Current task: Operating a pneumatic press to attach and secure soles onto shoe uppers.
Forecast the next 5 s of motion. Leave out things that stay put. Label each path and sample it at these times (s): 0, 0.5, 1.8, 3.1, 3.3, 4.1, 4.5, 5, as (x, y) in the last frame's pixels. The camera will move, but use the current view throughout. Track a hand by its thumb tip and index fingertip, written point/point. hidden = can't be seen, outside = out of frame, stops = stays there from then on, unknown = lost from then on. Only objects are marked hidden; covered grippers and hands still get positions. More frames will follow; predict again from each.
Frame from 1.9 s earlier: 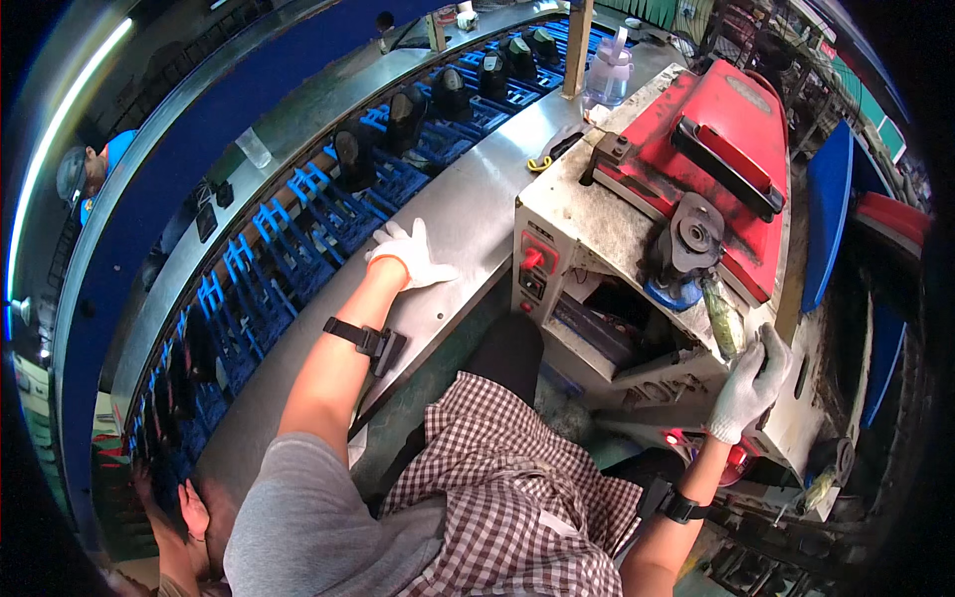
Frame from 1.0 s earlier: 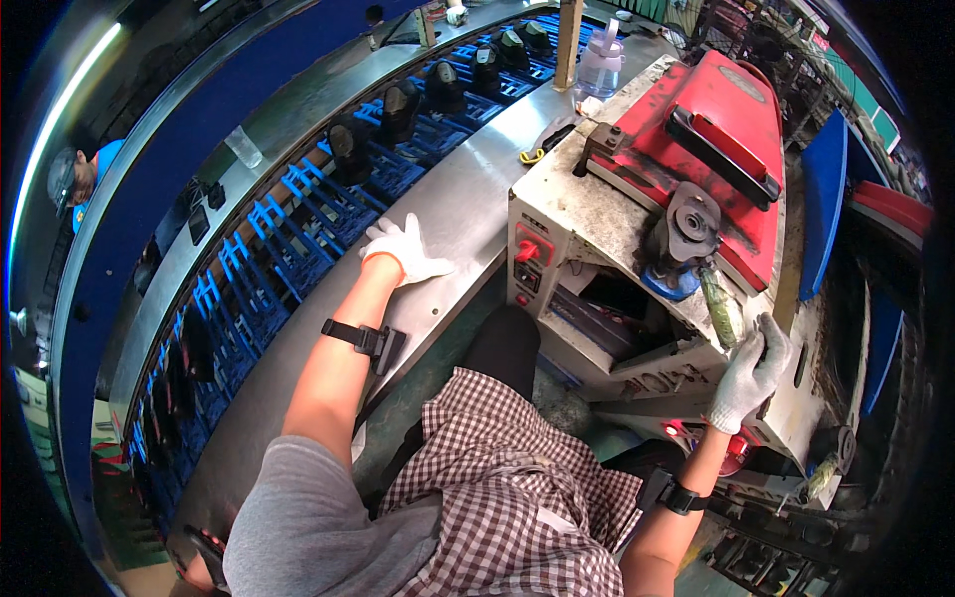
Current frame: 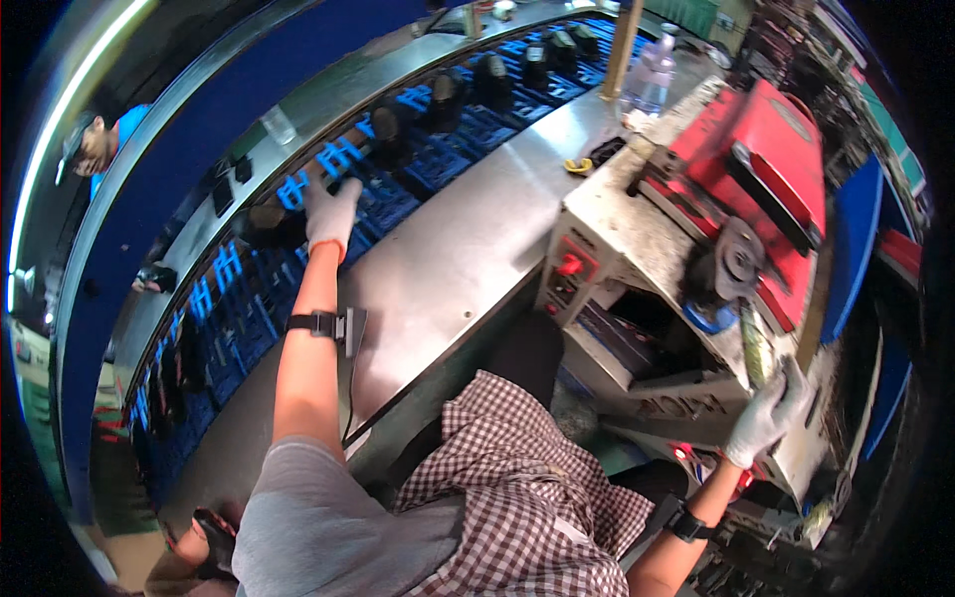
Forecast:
red press lid with black handle: (900, 257) (900, 257) (900, 257) (875, 348) (867, 343) (880, 343) (869, 341) (878, 358)
tape-wrapped locking lever: (816, 522) hidden hidden (830, 504) (825, 505) (835, 531) stops
black leather shoe on a last: (272, 225) (258, 228) (870, 439) hidden hidden hidden hidden hidden
left hand: (356, 179)/(315, 167) (280, 198)/(267, 231) (883, 443)/(905, 316) unknown

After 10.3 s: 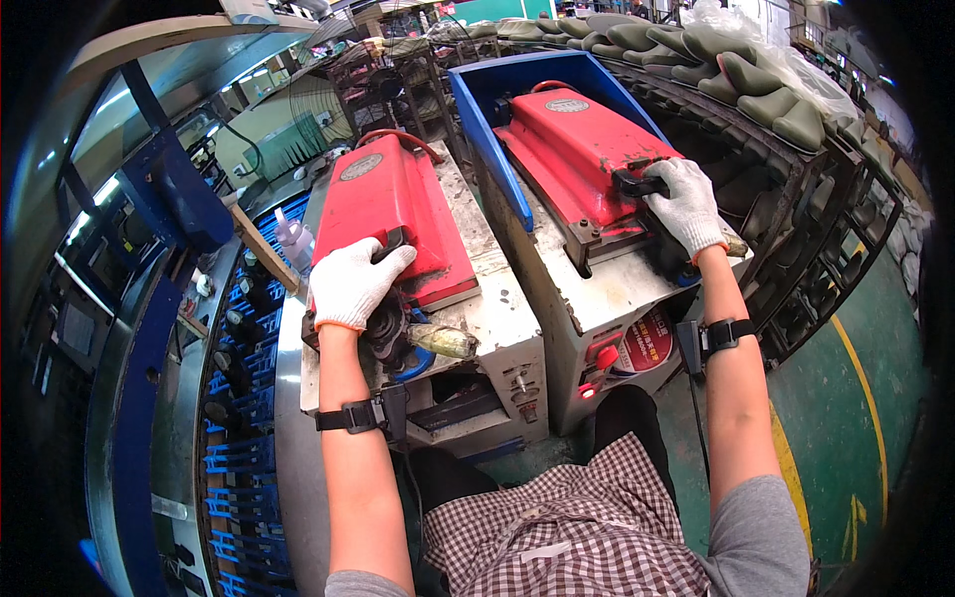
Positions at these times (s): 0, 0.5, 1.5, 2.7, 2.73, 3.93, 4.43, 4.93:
red press lid with black handle: (386, 216) (386, 216) (377, 231) (340, 107) stops
tape-wrapped locking lever: (442, 340) (442, 340) (386, 385) (355, 391) stops
black leather shoe on a last: hidden hidden hidden (418, 193) (411, 190) (229, 450) stops
black leather shoe on a last: hidden hidden hidden (212, 553) (212, 553) (212, 553) (214, 582) (201, 415)
left hand: (412, 253)/(381, 267) (411, 252)/(381, 266) (397, 260)/(388, 258) (311, 276)/(310, 255) (309, 284)/(313, 264) (218, 467)/(209, 486) (223, 557)/(233, 567) (233, 462)/(246, 415)
right hand: (654, 194)/(652, 176) (654, 193)/(652, 176) (367, 409)/(371, 354) (375, 205)/(364, 190) (376, 206)/(364, 190) (471, 208)/(458, 197) (462, 218)/(453, 206) (286, 389)/(282, 343)

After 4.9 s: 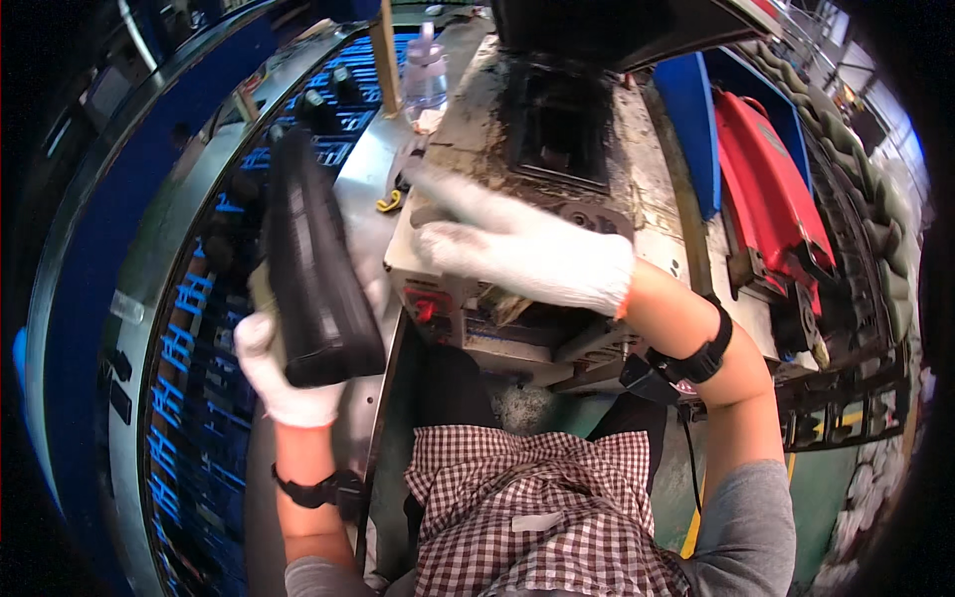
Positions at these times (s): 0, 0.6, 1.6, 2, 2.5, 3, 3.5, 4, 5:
red press lid with black handle: (642, 27) (642, 27) (595, 96) (586, 118) (598, 121) (561, 122) stops
red press lid with black handle: (768, 194) (768, 194) (768, 194) (768, 194) (768, 194) (768, 194) (850, 212) (856, 178) (762, 105)
tape-wrapped locking lever: (510, 306) (510, 306) (510, 306) (520, 293) (632, 290) stops
tape-wrapped locking lever: (819, 352) (819, 352) (819, 352) (819, 352) (819, 352) (801, 360) stops
black leather shoe on a last: hidden hidden hidden hidden hidden hidden hidden (772, 224) (291, 313)
black leather shoe on a last: (316, 269) (567, 103) hidden hidden hidden hidden hidden hidden hidden
left hand: (255, 314)/(294, 244) (562, 2)/outside (662, 80)/(611, 77) (621, 171)/(575, 158) (606, 133)/(588, 125) (762, 283)/(766, 263) (891, 236)/(889, 199) (899, 194)/(889, 149) (296, 344)/(308, 315)
right hand: (425, 246)/(419, 172) (548, 93)/(573, 78) (525, 335)/(496, 319) (531, 305)/(491, 272) (772, 333)/(773, 310) (801, 366)/(803, 360) (816, 304)/(816, 294) (777, 211)/(779, 202) (745, 340)/(712, 267)

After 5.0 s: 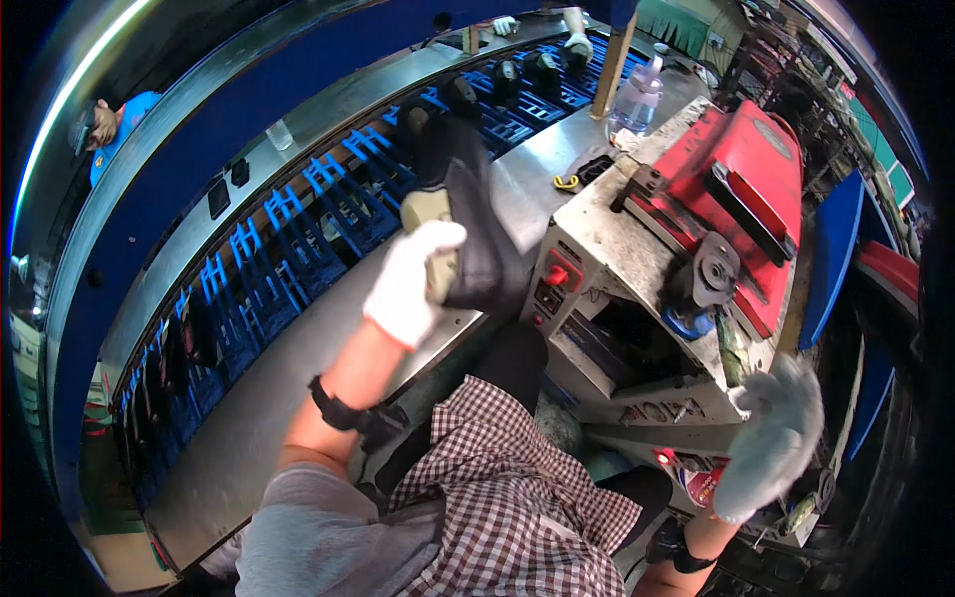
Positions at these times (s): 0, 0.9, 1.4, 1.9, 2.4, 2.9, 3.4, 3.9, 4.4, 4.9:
tape-wrapped locking lever: (731, 351) (730, 330) stops
black leather shoe on a last: (455, 209) (374, 158) stops
left hand: (448, 233)/(468, 219) (449, 272)/(448, 227) (456, 315)/(466, 252) stops
right hand: (796, 430)/(796, 366) (730, 334)/(740, 302) stops

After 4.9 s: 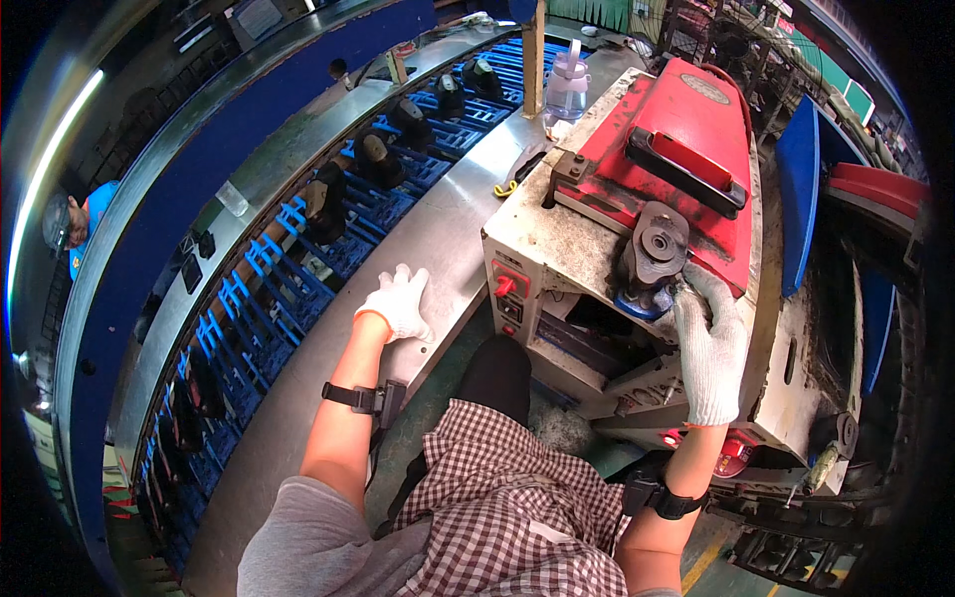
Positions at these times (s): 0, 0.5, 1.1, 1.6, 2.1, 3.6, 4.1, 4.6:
red press lid with black handle: (877, 191) (877, 191) (877, 191) (877, 191) (877, 191) hidden (897, 335) (882, 316)
tape-wrapped locking lever: (694, 298) (695, 299) (700, 297) (690, 310) (696, 305) (701, 316) stops
black leather shoe on a last: hidden hidden (247, 302) (260, 314) (321, 290) (840, 316) hidden hidden
left hand: (425, 341)/(423, 276) (425, 342)/(422, 276) (248, 282)/(224, 294) (236, 285)/(244, 303) (271, 317)/(314, 261) unknown
right hand: (686, 296)/(691, 270) (686, 297)/(691, 270) (703, 301)/(704, 276) (683, 308)/(690, 286) (675, 317)/(701, 279) (833, 323)/(849, 298) (786, 474)/(805, 450) (790, 476)/(808, 466)

